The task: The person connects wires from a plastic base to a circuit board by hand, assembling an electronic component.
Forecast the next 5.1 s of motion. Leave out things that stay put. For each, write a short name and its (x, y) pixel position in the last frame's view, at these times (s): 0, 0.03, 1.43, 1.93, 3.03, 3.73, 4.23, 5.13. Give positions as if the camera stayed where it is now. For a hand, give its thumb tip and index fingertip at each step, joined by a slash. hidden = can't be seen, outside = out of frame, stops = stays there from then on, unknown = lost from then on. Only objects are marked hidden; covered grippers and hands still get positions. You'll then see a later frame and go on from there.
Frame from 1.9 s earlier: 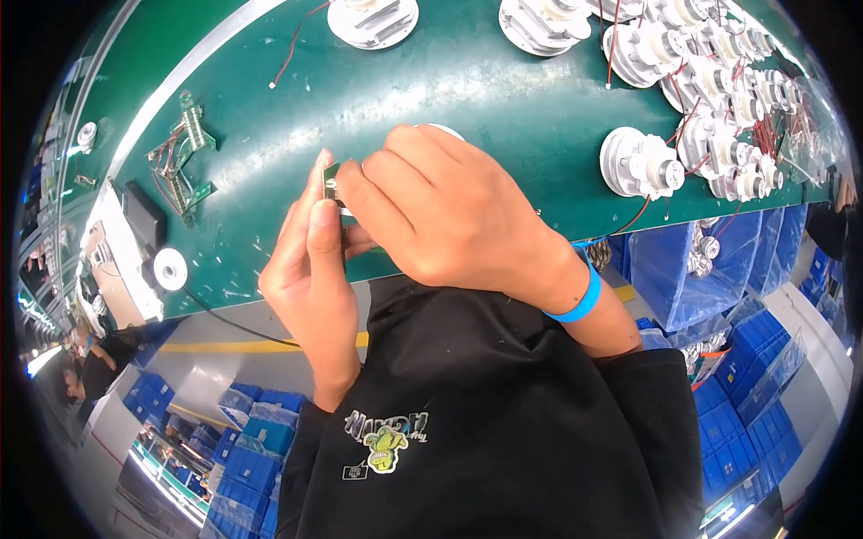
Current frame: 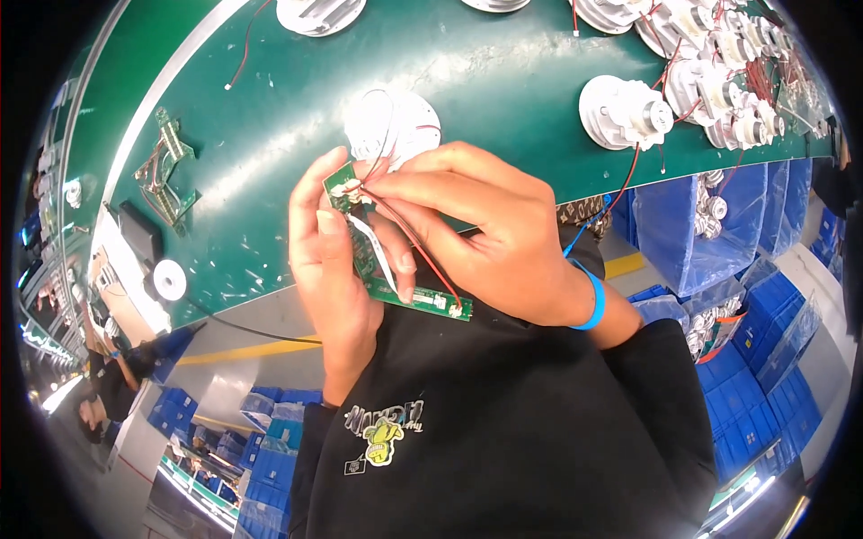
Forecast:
green circuit board assembly with wires: (382, 256) (383, 258) (400, 292) (371, 275) (316, 273) (102, 80) (106, 78) (120, 72)
white plastic base with motor: (391, 129) (391, 129) (391, 129) (391, 129) (391, 129) (141, 14) (103, 91) (103, 91)
red and black connector wire: hidden hidden hidden hidden hidden hidden (733, 111) (442, 125)
left hand: (315, 202)/(341, 153) (320, 204)/(343, 153) (311, 210)/(312, 165) (294, 222)/(295, 174) (242, 252)/(249, 196) unknown
right hand: (397, 209)/(387, 186) (396, 210)/(385, 187) (382, 235)/(395, 221) (390, 205)/(392, 220) (383, 247)/(359, 185) (738, 111)/(744, 114) (743, 153)/(741, 154) (399, 145)/(402, 127)

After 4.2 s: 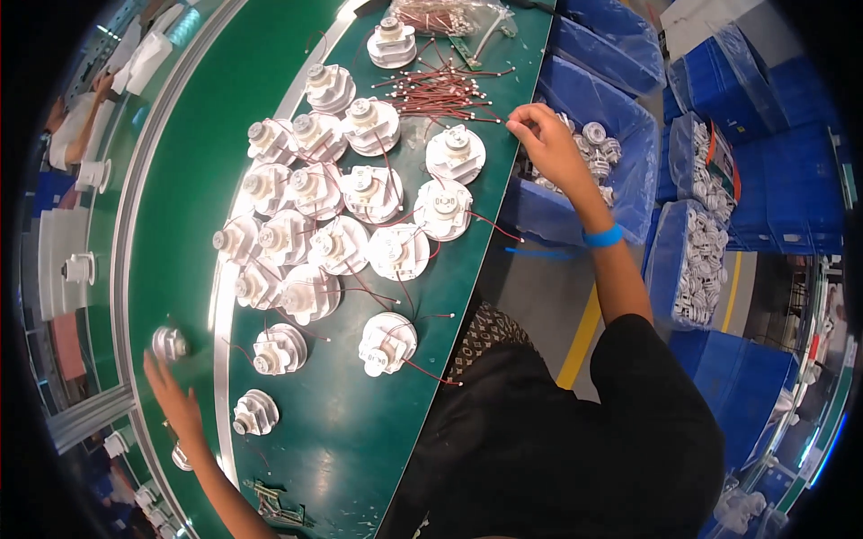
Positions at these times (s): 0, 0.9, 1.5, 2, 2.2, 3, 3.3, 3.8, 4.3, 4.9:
green circuit board assembly with wires: (193, 485) (209, 507) stops
white plastic base with motor: (169, 344) (302, 492) (338, 473) (348, 467) (350, 463) (349, 443) (340, 433) stops
red and black connector wire: (469, 119) (355, 401) (367, 442) (369, 448) (370, 441) hidden hidden (402, 399) stops
green circuit board assembly with wires: hidden hidden hidden hidden hidden (280, 510) (260, 535) (287, 503) (286, 498) (351, 493)
left hand: (185, 388)/(156, 350) (326, 468)/(289, 478) (365, 442)/(314, 463) (376, 437)/(316, 463) (378, 436)/(321, 459) (303, 524)/(289, 524) outside (293, 522)/(275, 523) (277, 529)/(264, 526) (300, 516)/(297, 489)
right hand: (512, 132)/(515, 130) (350, 426)/(341, 420) (361, 452)/(361, 446) (368, 457)/(370, 454) (366, 456)/(371, 453) (347, 444)/(325, 442) (309, 457)/(293, 450) (291, 462)/(281, 460) (306, 461)/(296, 455) (326, 477)/(316, 476)

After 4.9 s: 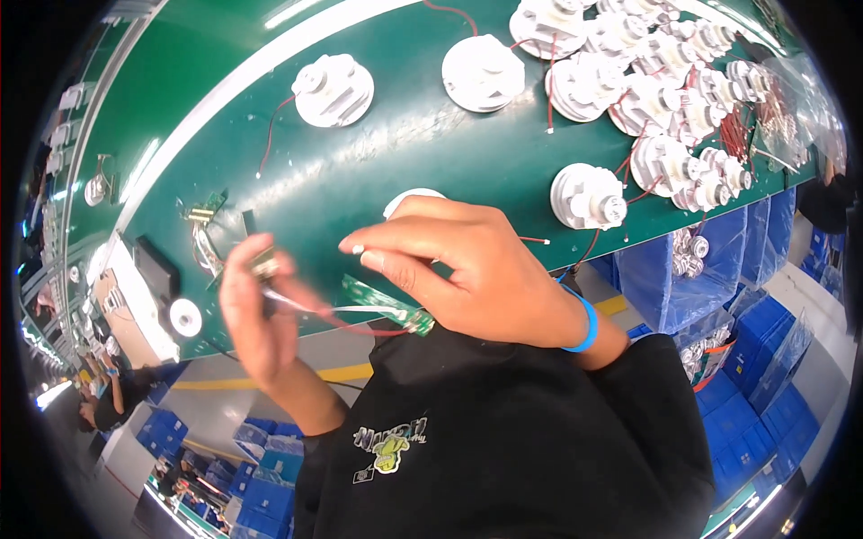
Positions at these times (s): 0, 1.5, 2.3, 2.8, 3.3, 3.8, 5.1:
red and black connector wire: (531, 240) (531, 240) (531, 240) (467, 244) (394, 261) (391, 260) (389, 248)
green circuit board assembly with wires: (337, 299) (311, 272) (323, 278) (366, 309) (386, 301) (390, 302) (399, 310)
left hand: (234, 280)/(261, 236) (306, 283)/(305, 250) (274, 265)/(268, 226) (307, 265)/(320, 219) (346, 282)/(331, 219) (344, 288)/(341, 229) (348, 291)/(330, 242)
right hand: (378, 263)/(358, 250) (352, 290)/(330, 259) (473, 279)/(468, 216) (459, 283)/(458, 264) (400, 287)/(392, 268) (399, 289)/(412, 283) (386, 287)/(395, 284)

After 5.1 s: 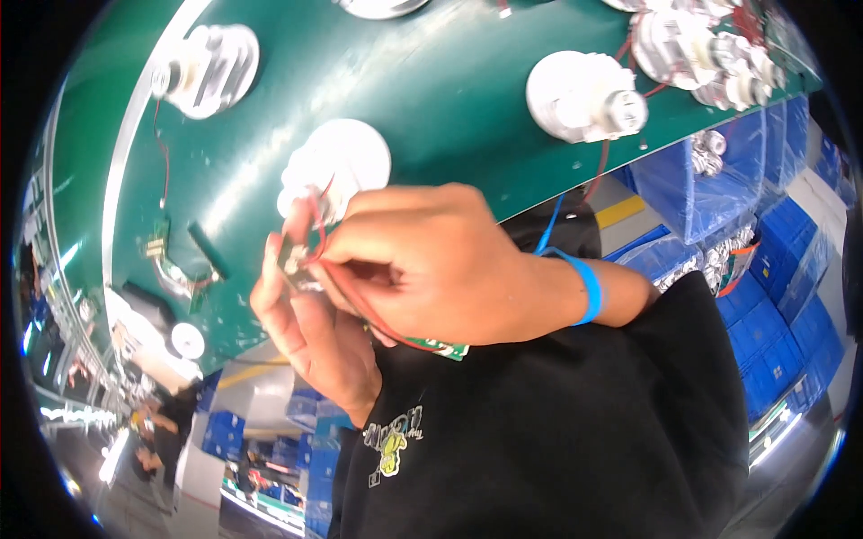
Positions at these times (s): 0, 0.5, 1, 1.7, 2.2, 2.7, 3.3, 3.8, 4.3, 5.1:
white plastic base with motor: (337, 167) (221, 220) (82, 122) (61, 164) stops
green circuit board assembly with wires: (351, 303) (132, 324) (65, 163) (70, 161) stops
white plastic base with motor: hidden hidden hidden hidden (233, 240) (284, 200) (282, 202) (304, 200) (339, 139) (339, 139)
red and black connector wire: hidden hidden (715, 27) (365, 162) (324, 165) (339, 179) (336, 175) (337, 170) hidden hidden
green circuit board assembly with wires: hidden hidden hidden hidden hidden hidden hidden hidden (194, 277) (144, 293)
left hand: (290, 295)/(261, 240) (101, 331)/(81, 288) unknown
right hand: (333, 274)/(338, 273) (800, 119)/(797, 106) (736, 56)/(739, 60) (423, 194)/(411, 161) (331, 185)/(323, 170) (332, 193)/(324, 169) (323, 204)/(319, 177) (334, 193)/(330, 169) (284, 179)/(252, 146) (196, 166)/(164, 133)

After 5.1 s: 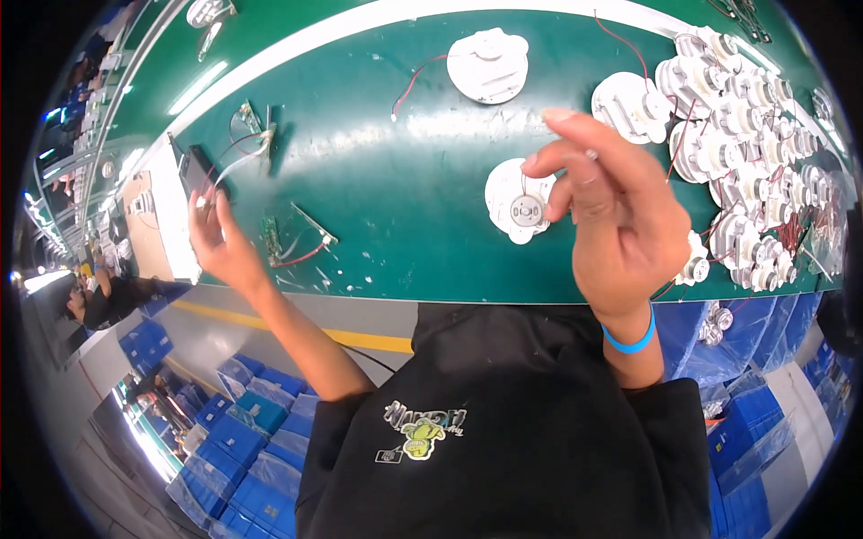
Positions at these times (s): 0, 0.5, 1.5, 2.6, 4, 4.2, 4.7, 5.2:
red and black connector wire: hidden hidden (615, 214) (610, 212) (523, 220) (529, 229) (567, 205) (558, 195)
green circuit board assembly with wires: (232, 167) (316, 242) (452, 275) (425, 261) (449, 284) (444, 274) (434, 285) (441, 278)
left hand: (215, 207)/(195, 202) (264, 221)/(270, 172) (425, 232)/(422, 177) (417, 211)/(431, 175) (472, 254)/(457, 182) (471, 240)/(455, 174) (460, 227)/(436, 176) (472, 238)/(459, 182)
right hand: (582, 162)/(559, 113) (488, 220)/(477, 205) (456, 256)/(475, 220) (604, 234)/(617, 209) (521, 247)/(519, 257) (528, 244)/(526, 264) (522, 252)/(535, 272) (512, 241)/(517, 265)

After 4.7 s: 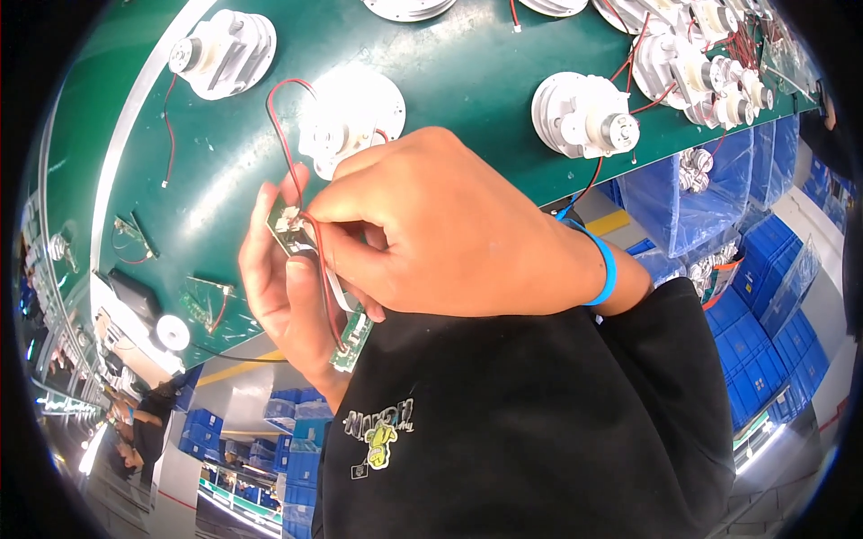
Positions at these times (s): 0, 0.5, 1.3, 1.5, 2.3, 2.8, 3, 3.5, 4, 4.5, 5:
green circuit board assembly with wires: (328, 280) (328, 273) (52, 242) stops
tangled bunch of circuit boards: hidden hidden hidden hidden (119, 36) (112, 131) (111, 152) (139, 194) (182, 245) stops
green circuit board assembly with wires: hidden hidden hidden hidden hidden hidden (96, 98) (66, 157) (66, 157) (90, 176) (99, 280)
left hand: (273, 239)/(245, 192) (292, 241)/(265, 184) unknown
right hand: (342, 230)/(381, 238) (335, 219)/(359, 240) (598, 218)/(599, 224) (724, 163)/(717, 191) unknown

